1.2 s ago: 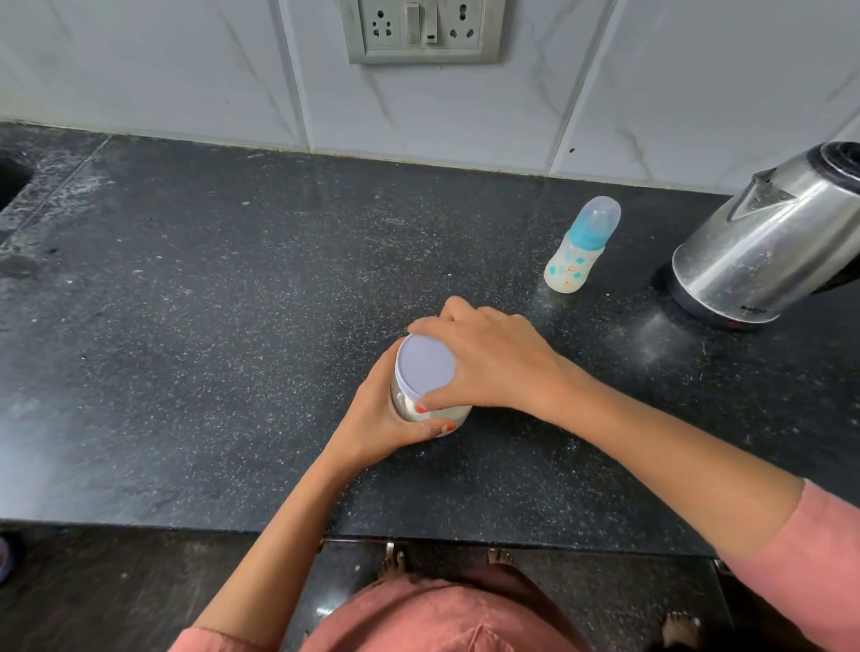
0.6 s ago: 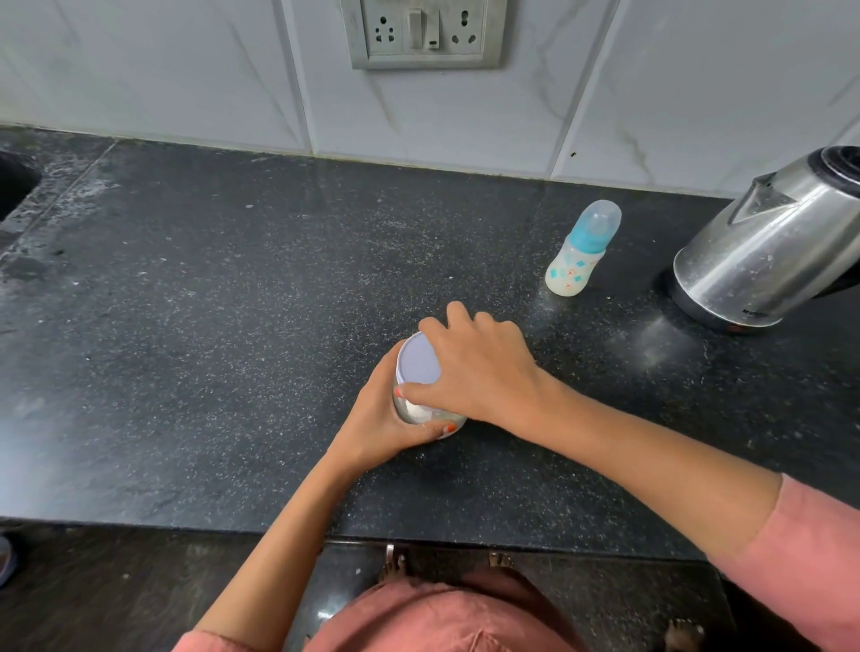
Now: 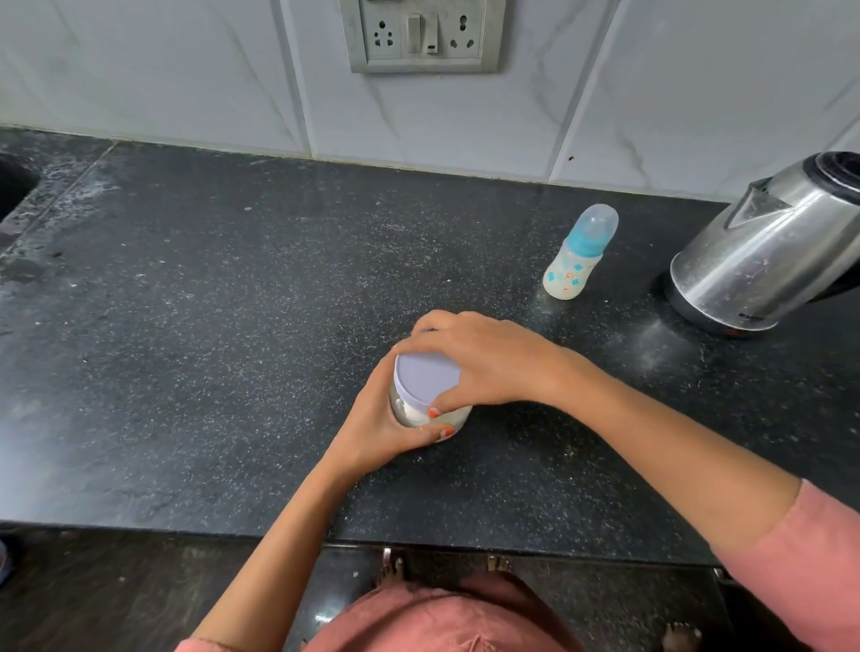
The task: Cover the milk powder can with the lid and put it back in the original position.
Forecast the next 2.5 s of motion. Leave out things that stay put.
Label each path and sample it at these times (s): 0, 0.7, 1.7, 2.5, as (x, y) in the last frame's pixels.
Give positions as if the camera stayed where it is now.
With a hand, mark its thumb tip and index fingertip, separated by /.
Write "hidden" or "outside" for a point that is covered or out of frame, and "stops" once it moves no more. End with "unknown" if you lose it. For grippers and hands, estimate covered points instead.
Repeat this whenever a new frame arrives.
clear jar of milk powder: (429, 414) (426, 412) (431, 402) (433, 264)
round lavender lid: (433, 375) (430, 376) (432, 362) (435, 230)
left hand: (453, 426)/(430, 346) (456, 425)/(435, 347) (432, 429)/(414, 353) (423, 284)/(413, 231)
right hand: (423, 408)/(387, 342) (422, 411)/(389, 342) (415, 438)/(448, 348) (421, 283)/(448, 229)

